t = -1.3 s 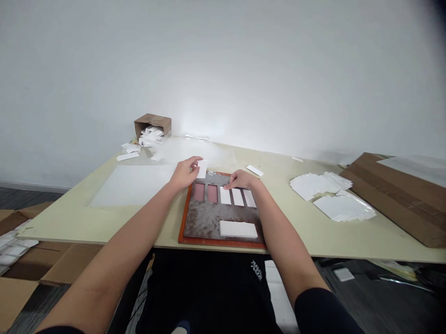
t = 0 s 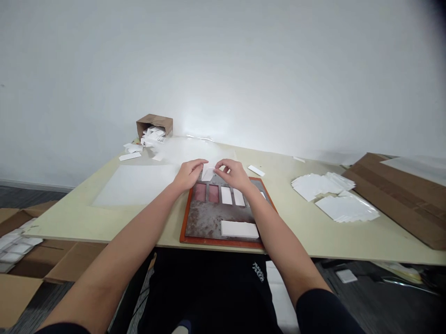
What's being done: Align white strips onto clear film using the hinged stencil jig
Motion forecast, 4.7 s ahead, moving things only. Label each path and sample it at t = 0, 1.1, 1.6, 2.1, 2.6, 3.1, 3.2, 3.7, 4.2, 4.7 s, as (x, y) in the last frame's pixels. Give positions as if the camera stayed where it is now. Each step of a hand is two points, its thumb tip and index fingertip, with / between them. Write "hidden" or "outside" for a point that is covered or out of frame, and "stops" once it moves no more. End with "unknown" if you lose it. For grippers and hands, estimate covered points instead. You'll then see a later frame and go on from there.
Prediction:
white strip: (210, 173) (215, 192) stops
right hand: (215, 171)/(214, 170) (217, 185)/(217, 183) (216, 185)/(217, 183) (216, 185)/(217, 183) (216, 185)/(217, 182) (216, 185)/(218, 182) (216, 185)/(217, 182) (216, 186)/(216, 184) stops

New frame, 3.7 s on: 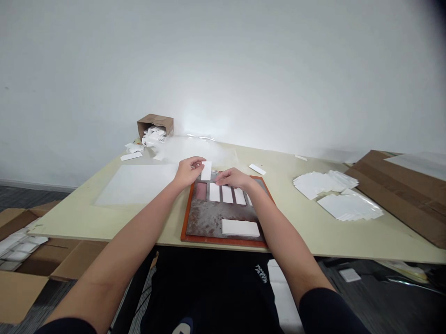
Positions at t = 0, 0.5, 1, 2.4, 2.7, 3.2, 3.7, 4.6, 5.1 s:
white strip: (206, 171) (206, 171) (206, 170) (206, 171) (205, 178) (204, 188) stops
left hand: (203, 165)/(206, 162) (203, 166)/(206, 162) (202, 164)/(204, 160) (203, 165)/(204, 161) (203, 171)/(206, 169) (201, 180)/(202, 180) stops
right hand: (216, 184)/(217, 183) (217, 188)/(217, 185) (218, 187)/(218, 186) (215, 194)/(217, 188) (213, 190)/(216, 186) (208, 181)/(208, 179) (207, 183)/(208, 183) stops

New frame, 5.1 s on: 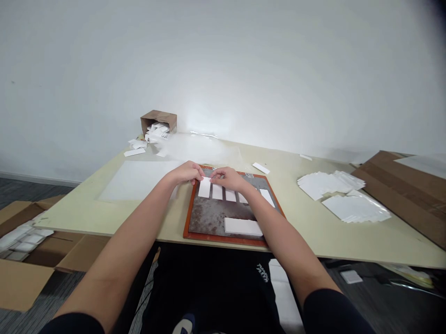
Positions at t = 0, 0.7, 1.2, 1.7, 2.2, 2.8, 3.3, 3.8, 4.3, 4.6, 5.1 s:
hinged metal stencil plate: (227, 207) (227, 207) (227, 207) (227, 207) (227, 207) (234, 197) (247, 146) (241, 137) (235, 146) (232, 151) (232, 149)
left hand: (203, 180)/(204, 179) (203, 181)/(204, 180) (204, 182)/(204, 180) (206, 180)/(205, 177) (209, 176)/(207, 171) (216, 165)/(215, 165) (205, 128)/(213, 142) (213, 145)/(204, 130) (201, 171)/(206, 166) (197, 175)/(203, 174) (195, 175)/(201, 174)
right hand: (210, 181)/(210, 181) (210, 182)/(210, 182) (210, 183)/(210, 182) (213, 180)/(215, 179) (235, 235)/(234, 221) (239, 227)/(236, 217) (254, 140)/(258, 154) (244, 101)/(251, 116) (234, 117)/(238, 125) (231, 122)/(235, 130) (223, 127)/(225, 120)

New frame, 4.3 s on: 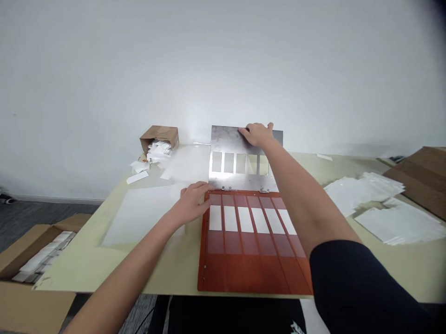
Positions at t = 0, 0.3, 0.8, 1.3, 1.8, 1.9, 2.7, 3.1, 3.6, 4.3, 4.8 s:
clear film piece: (215, 225) (215, 225) (215, 225) (215, 225) (214, 223) (214, 221) (215, 216) stops
left hand: (211, 200)/(216, 191) (207, 203)/(213, 200) (205, 201)/(211, 199) (198, 212)/(212, 216) (202, 224)/(211, 229) (202, 224)/(212, 227) (216, 229)/(226, 197) (213, 227)/(220, 196) (240, 262)/(227, 236) (233, 258)/(226, 232) (235, 260)/(225, 228)
right hand: (241, 127)/(247, 135) (239, 132)/(243, 139) (231, 142)/(232, 132) (222, 228)/(218, 229) (215, 244)/(221, 231) (215, 235)/(221, 229) (219, 219)/(221, 221) (221, 218)/(220, 223) (220, 216)/(222, 221) stops

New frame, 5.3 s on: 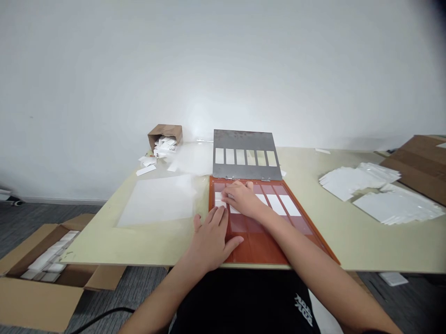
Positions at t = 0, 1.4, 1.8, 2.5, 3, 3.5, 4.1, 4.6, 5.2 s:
right hand: (224, 197)/(226, 202) (225, 197)/(223, 202) (227, 197)/(224, 206) (226, 197)/(226, 206) (226, 198)/(226, 206) (232, 201)/(219, 204) (240, 197)/(226, 204) (224, 194)/(224, 196) (216, 197)/(224, 196)

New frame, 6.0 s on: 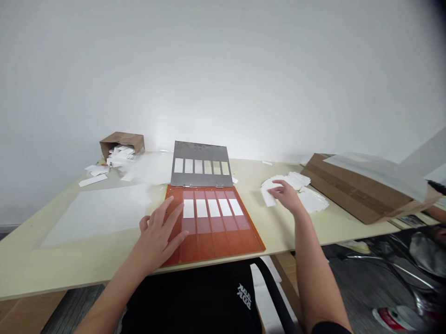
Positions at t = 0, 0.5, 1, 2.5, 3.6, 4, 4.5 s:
white strip: (268, 195) (288, 198) hidden hidden hidden hidden hidden
clear film piece: (268, 195) (288, 198) hidden hidden hidden hidden hidden
left hand: (182, 229)/(182, 207) (185, 214)/(184, 199) (182, 203)/(181, 199) (175, 205)/(192, 199) (190, 211)/(186, 211) (188, 228)/(186, 210) (190, 219)/(184, 211)
right hand: (268, 189)/(271, 184) (283, 194)/(284, 194) (197, 197)/(196, 201) (191, 220)/(193, 210) (192, 233)/(192, 212) (190, 218)/(194, 213) (191, 204)/(196, 214)

